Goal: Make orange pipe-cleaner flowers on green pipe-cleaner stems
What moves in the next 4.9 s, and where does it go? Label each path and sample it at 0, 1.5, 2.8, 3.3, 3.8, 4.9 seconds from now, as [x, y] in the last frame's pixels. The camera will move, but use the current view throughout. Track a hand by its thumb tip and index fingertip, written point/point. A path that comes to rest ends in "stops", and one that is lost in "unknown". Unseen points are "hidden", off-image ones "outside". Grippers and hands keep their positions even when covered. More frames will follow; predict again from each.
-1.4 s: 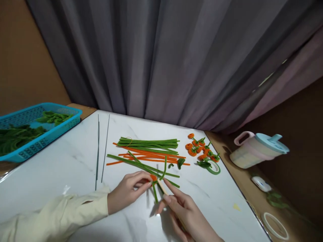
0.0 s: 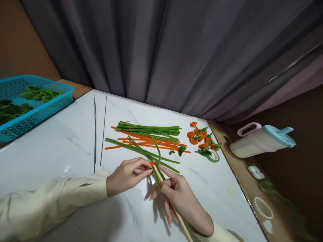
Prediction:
thin wooden stick: [173, 206] [162, 180] [167, 204] [177, 237] [179, 239] [162, 216]
left hand: [151, 171]/[152, 171] [152, 173]/[153, 173] [152, 159]/[148, 158] [152, 161]/[148, 159] stops
right hand: [158, 185]/[152, 164] [157, 183]/[148, 170] [163, 205]/[158, 197] [161, 237]/[144, 200] [162, 238]/[146, 221] [158, 226]/[149, 192]

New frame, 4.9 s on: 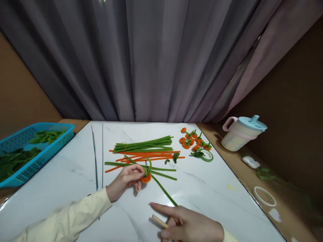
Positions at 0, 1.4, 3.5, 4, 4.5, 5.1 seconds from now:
orange pipe-cleaner flower with green stem: [146, 177] [146, 178] [150, 190] [147, 179] [149, 179] [149, 184]
thin wooden stick: [164, 225] [163, 230] [163, 187] [167, 197] [157, 188] [154, 185]
left hand: [145, 173]/[143, 174] [144, 174]/[143, 175] [153, 187]/[149, 187] [147, 182]/[149, 183] [149, 183]/[149, 183] [150, 181]/[146, 182]
right hand: [160, 235]/[150, 205] outside/[150, 210] [161, 185]/[158, 183] [151, 180]/[152, 175] [149, 189]/[147, 180] [154, 192]/[146, 180]

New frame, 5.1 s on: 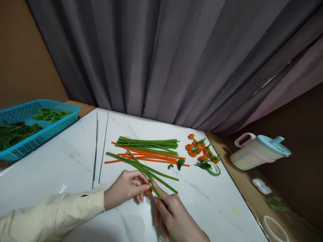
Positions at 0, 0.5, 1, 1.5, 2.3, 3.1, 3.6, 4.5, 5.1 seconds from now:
orange pipe-cleaner flower with green stem: [149, 188] [150, 180] [150, 180] [149, 179] [146, 184] [147, 186] [148, 184] [150, 182] [150, 187]
thin wooden stick: [155, 190] [159, 190] [158, 190] [157, 189] [150, 178] hidden hidden [160, 190] hidden
left hand: [153, 186]/[147, 186] [152, 177]/[151, 172] [151, 175]/[157, 179] [151, 177]/[154, 180] [149, 176]/[147, 186] [150, 177]/[152, 189] [151, 192]/[154, 193] [151, 179]/[155, 180] [152, 179]/[155, 185]
right hand: [154, 199]/[147, 183] [152, 190]/[146, 182] [153, 189]/[153, 173] [153, 190]/[148, 177] [160, 202]/[149, 176] [164, 208]/[149, 178] [164, 205]/[150, 177] [156, 192]/[148, 178] [163, 203]/[151, 182]

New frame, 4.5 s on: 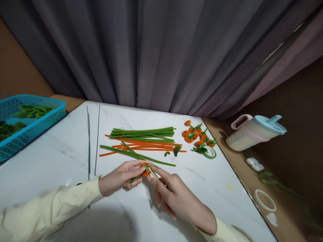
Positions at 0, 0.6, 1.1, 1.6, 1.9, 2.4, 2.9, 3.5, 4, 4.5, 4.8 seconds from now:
orange pipe-cleaner flower with green stem: [146, 170] [146, 175] [145, 171] [146, 170] [145, 168] [145, 168] [145, 167] [148, 180] [146, 179] stops
thin wooden stick: [156, 177] hidden hidden hidden hidden hidden [163, 163] [159, 164] [153, 165] stops
left hand: [146, 167]/[151, 168] [147, 168]/[151, 173] [148, 171]/[153, 170] [148, 172]/[152, 164] [148, 171]/[150, 166] [149, 171]/[149, 165] [144, 163]/[145, 162] [148, 179]/[150, 176] [149, 181]/[148, 179] [148, 180]/[149, 175] [149, 181]/[150, 176]
right hand: [151, 179]/[144, 167] [160, 188]/[147, 170] [162, 192]/[149, 167] [156, 186]/[147, 169] [155, 184]/[146, 166] [152, 181]/[147, 164] [169, 171]/[161, 160] [163, 178]/[156, 182] [159, 181]/[152, 181] [155, 177]/[150, 180] [158, 182]/[151, 182]

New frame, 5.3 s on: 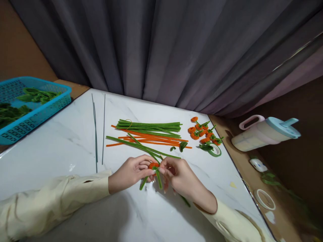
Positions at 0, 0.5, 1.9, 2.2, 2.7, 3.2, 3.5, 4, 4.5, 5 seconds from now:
orange pipe-cleaner flower with green stem: [154, 168] [157, 169] [157, 173] [157, 174] [157, 174] [156, 189] [158, 168] [157, 168] [162, 167] [167, 162]
left hand: [157, 171]/[156, 164] [157, 166]/[149, 176] [161, 173]/[157, 168] [161, 174]/[156, 172] [163, 167]/[156, 173] [166, 181]/[158, 186] [160, 163]/[155, 168] [148, 179]/[158, 175] [161, 166]/[159, 170] [171, 174]/[160, 173]
right hand: [161, 169]/[162, 174] [165, 169]/[165, 178] [160, 170]/[162, 174] [160, 173]/[163, 175] [165, 175]/[165, 178] [159, 196]/[161, 198] [176, 165]/[168, 167] [164, 167]/[161, 176] [170, 162]/[168, 173] [180, 161]/[174, 169]

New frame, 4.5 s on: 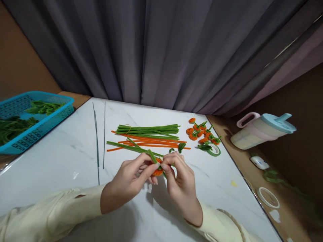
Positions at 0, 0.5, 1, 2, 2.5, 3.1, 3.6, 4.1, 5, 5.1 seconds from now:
orange pipe-cleaner flower with green stem: [158, 167] [162, 162] [163, 157] [160, 155] [159, 157] [161, 160] [159, 155] [160, 160] [162, 157] [162, 158]
left hand: [157, 166]/[156, 170] [165, 172]/[157, 172] [156, 162]/[157, 171] [157, 167]/[161, 164] [156, 171]/[161, 168] [157, 174]/[162, 173] [154, 164]/[158, 169] [156, 171]/[161, 172] [157, 159]/[163, 153] [156, 159]/[163, 153]
right hand: [166, 161]/[164, 172] [175, 161]/[169, 168] [173, 160]/[167, 164] [164, 157]/[163, 164] [164, 157]/[163, 163] [169, 161]/[170, 172] [167, 158]/[163, 165] [168, 163]/[168, 172] [167, 161]/[168, 169] [166, 161]/[168, 168]

